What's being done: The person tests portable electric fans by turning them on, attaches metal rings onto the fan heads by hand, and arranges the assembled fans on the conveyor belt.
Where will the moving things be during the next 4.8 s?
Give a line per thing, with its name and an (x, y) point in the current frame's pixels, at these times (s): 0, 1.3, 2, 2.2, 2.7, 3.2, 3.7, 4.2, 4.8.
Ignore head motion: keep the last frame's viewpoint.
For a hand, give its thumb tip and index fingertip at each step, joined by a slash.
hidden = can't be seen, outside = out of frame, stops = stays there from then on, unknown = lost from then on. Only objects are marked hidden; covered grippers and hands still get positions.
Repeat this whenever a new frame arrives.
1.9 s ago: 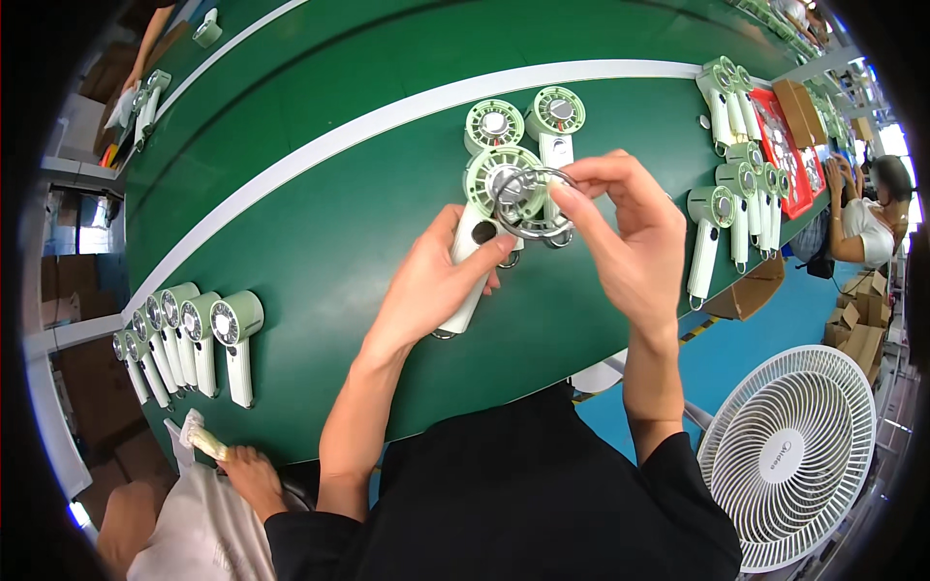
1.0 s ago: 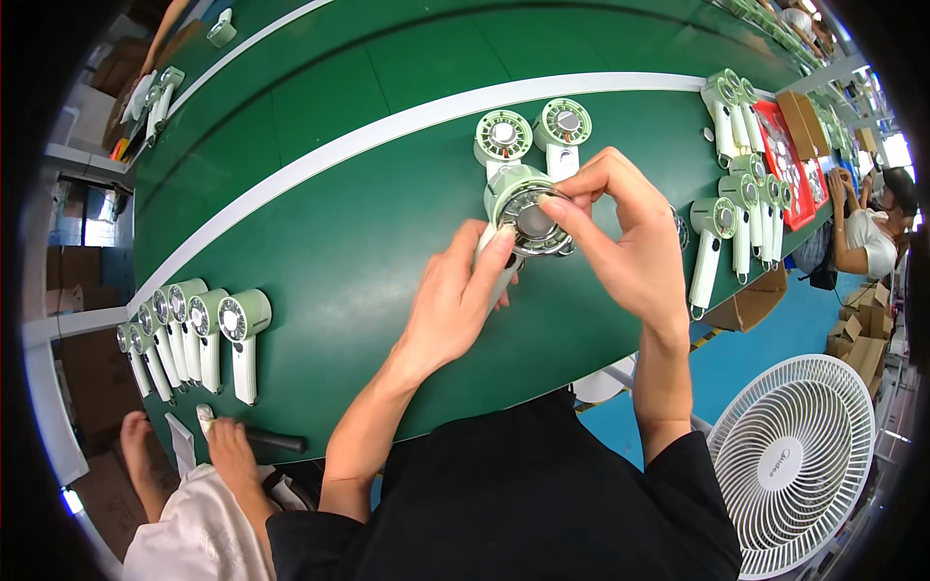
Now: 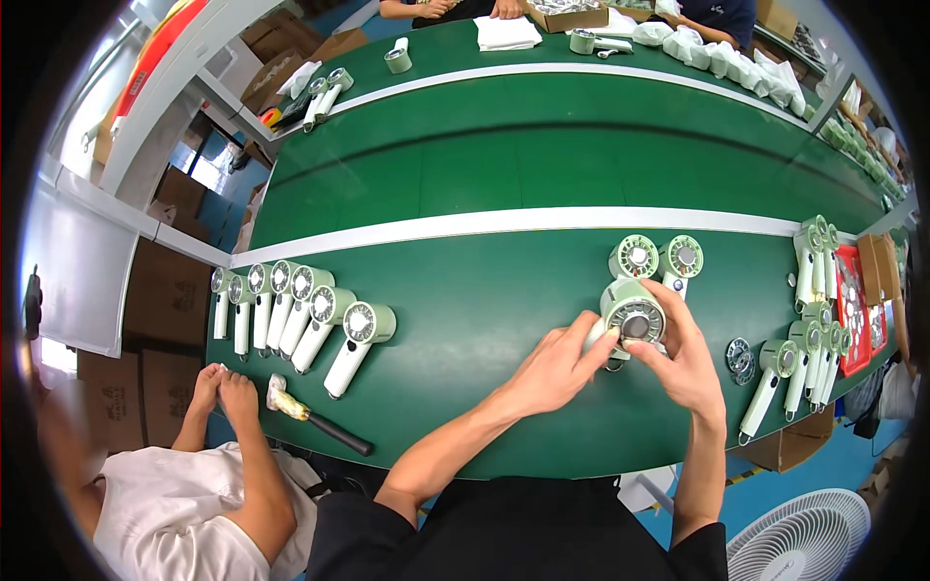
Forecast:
green and white handheld fan: (613, 324) (444, 294) stops
green and white handheld fan: (629, 275) (629, 275) (627, 318) (629, 329) stops
shiny metal ring: (636, 325) (447, 259) stops
left hand: (614, 335)/(600, 337) (570, 301)/(552, 291) (636, 329)/(608, 317) (636, 343)/(607, 329) (637, 348)/(610, 334) (640, 346)/(612, 333) stops
right hand: (627, 349)/(639, 282) (713, 360)/(712, 357) (686, 331)/(701, 300) (652, 327)/(667, 276) (642, 331)/(658, 278) (643, 328)/(659, 275) stops

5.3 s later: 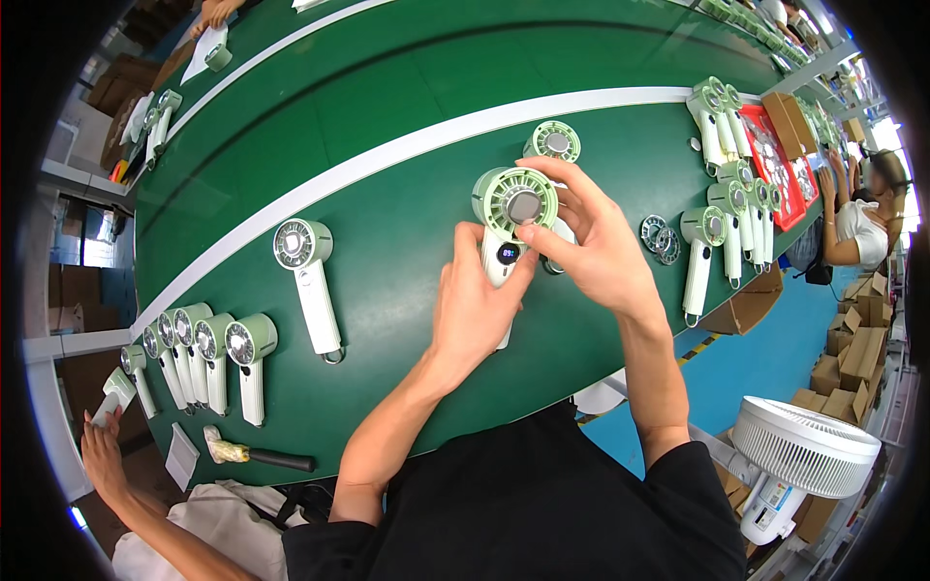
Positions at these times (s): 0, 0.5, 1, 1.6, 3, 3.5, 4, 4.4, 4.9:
green and white handheld fan: (504, 251) (498, 248) (498, 247) (495, 249) (495, 255) (501, 275) (509, 261) (470, 266) (450, 285)
shiny metal ring: (654, 232) (654, 232) (654, 232) (654, 232) (619, 223) (533, 242) (544, 258) (489, 235) (457, 244)
left hand: (535, 253)/(498, 246) (527, 250)/(494, 244) (527, 250)/(492, 242) (526, 253)/(494, 247) (523, 257)/(496, 252) (534, 286)/(501, 272) (531, 267)/(512, 271) (470, 255)/(467, 271) (438, 264)/(452, 278)
right hand: (521, 234)/(521, 165) (527, 234)/(527, 165) (522, 216)/(523, 183) (652, 178)/(652, 163) (622, 208)/(610, 198) (524, 229)/(526, 215) (539, 241)/(538, 223) (520, 240)/(501, 177) (478, 252)/(461, 211)

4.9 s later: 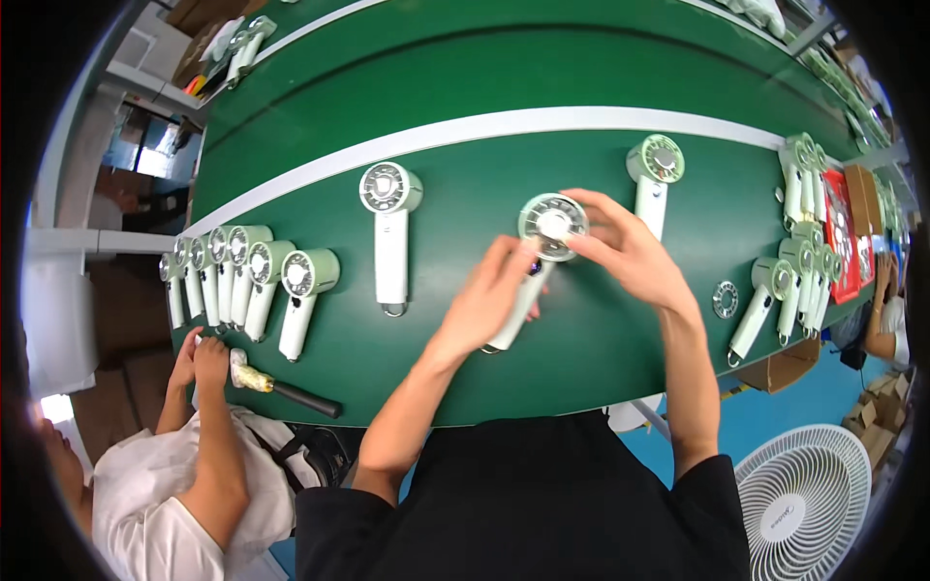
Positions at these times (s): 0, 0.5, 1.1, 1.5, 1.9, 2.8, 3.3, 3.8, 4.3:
green and white handheld fan: (535, 264) (518, 265) (512, 251) (508, 252) (464, 225) (440, 222) stops
green and white handheld fan: (652, 192) (652, 192) (652, 192) (652, 192) (652, 192) (652, 192) (626, 211) (629, 248) (629, 251)
shiny metal ring: (554, 227) (531, 223) (523, 209) (516, 209) (471, 184) (443, 180) stops
shiny metal ring: (725, 299) (725, 299) (725, 299) (725, 299) (725, 299) (724, 303) (667, 294) (657, 298) (657, 298)
left hand: (530, 241)/(535, 259) (526, 275)/(522, 258) (520, 265)/(512, 244) (518, 268)/(507, 242) (483, 240)/(450, 223) (641, 212)/(606, 192) (645, 220)/(612, 208) (641, 261)/(605, 241) (642, 265)/(608, 242)
right hand: (572, 240)/(561, 196) (553, 219)/(542, 197) (545, 206)/(535, 188) (536, 204)/(525, 185) (564, 210)/(557, 194) (727, 309)/(740, 293) (673, 294)/(682, 277) (651, 247)/(683, 185) (657, 249)/(688, 187)

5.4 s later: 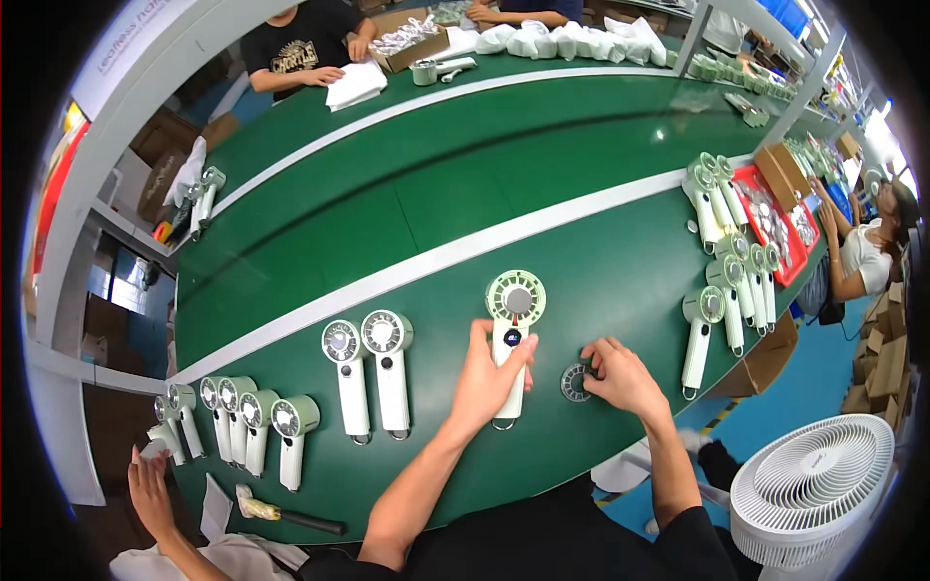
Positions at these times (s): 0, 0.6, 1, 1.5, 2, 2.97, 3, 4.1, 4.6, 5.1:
green and white handheld fan: (511, 340) (503, 328) (509, 336) (518, 348) (526, 360) (516, 350) (517, 346) (439, 346) (437, 352) (441, 368)
shiny metal ring: (578, 382) (597, 302) (602, 325) (581, 329) (552, 334) (547, 337) (544, 337) (440, 312) (436, 321) (433, 332)
left hand: (533, 336)/(508, 333) (526, 324)/(502, 324) (530, 331)/(505, 330) (543, 347)/(523, 341) (559, 362)/(531, 350) (543, 342)/(531, 352) (542, 342)/(529, 351) (460, 365)/(432, 344) (460, 363)/(427, 351) (462, 366)/(449, 356)
right hand: (590, 376)/(591, 358) (613, 309)/(605, 301) (607, 314)/(612, 288) (584, 318)/(561, 283) (549, 314)/(547, 296) (537, 321)/(538, 282) (538, 314)/(541, 267) (449, 321)/(446, 292) (448, 325)/(444, 295) (461, 331)/(451, 304)

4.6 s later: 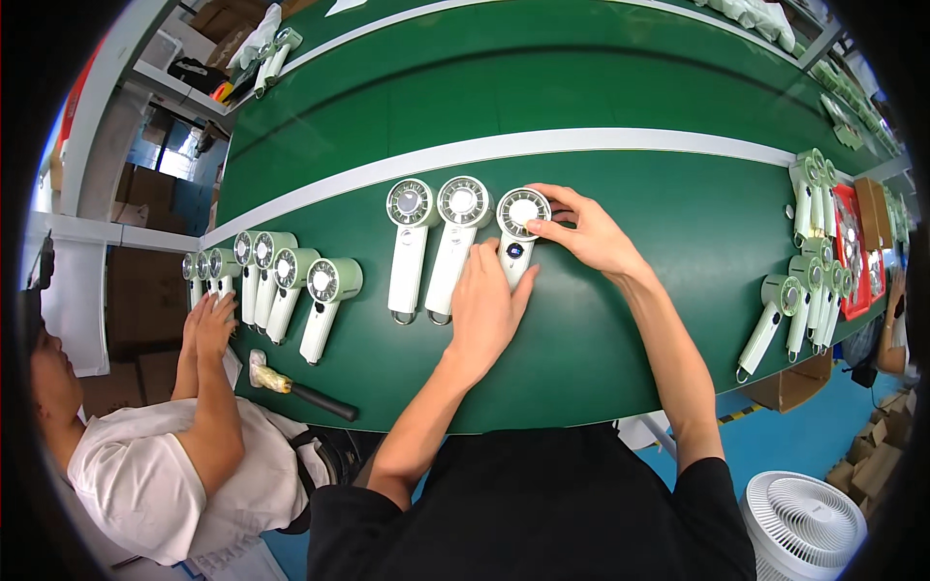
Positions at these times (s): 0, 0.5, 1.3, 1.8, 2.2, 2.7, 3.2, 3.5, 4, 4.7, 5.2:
green and white handheld fan: (516, 250) (520, 268) (521, 269) (503, 261) stops
shiny metal ring: (523, 214) (521, 226) (523, 225) (503, 217) stops
left hand: (527, 269)/(495, 247) (529, 273)/(516, 259) (360, 144)/(324, 137) (221, 104)/(222, 116) (227, 100)/(229, 106) (203, 93)/(208, 99) (285, 67)/(280, 74) (338, 58)/(313, 59) (312, 64)/(281, 64) (210, 110)/(214, 114) (232, 105)/(234, 109)
right hand: (526, 224)/(526, 191) (538, 234)/(532, 203) (548, 223)/(544, 197) (541, 264)/(561, 223) (513, 307)/(543, 249) (483, 302)/(514, 245) (494, 299)/(520, 245) (497, 296)/(524, 246) (494, 295)/(518, 242) (499, 284)/(518, 242) (503, 288)/(515, 252)

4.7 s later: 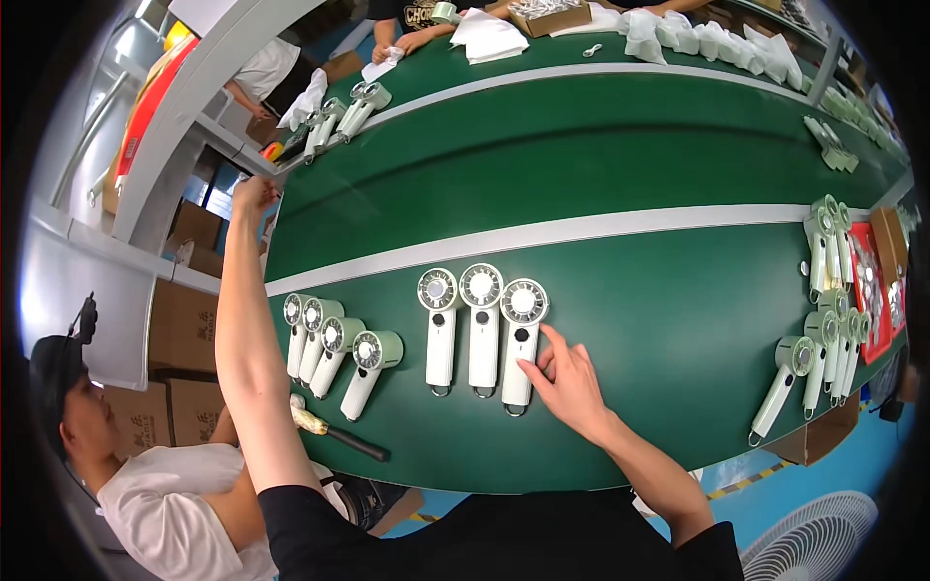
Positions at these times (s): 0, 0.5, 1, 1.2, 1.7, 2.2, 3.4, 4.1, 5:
left hand: (261, 177)/(265, 181) (282, 176)/(284, 180) (300, 173)/(299, 178) (301, 174)/(298, 179) (319, 169)/(318, 175) (304, 177)/(288, 180) (285, 176)/(290, 182) (361, 135)/(363, 130) (534, 353)/(529, 295)
right hand: (522, 366)/(540, 328) (525, 370)/(537, 337) (525, 367)/(537, 337) (523, 368)/(536, 337) (532, 362)/(543, 333) (542, 349)/(554, 324) (539, 353)/(554, 330) (724, 322)/(734, 309) (759, 365)/(764, 371)

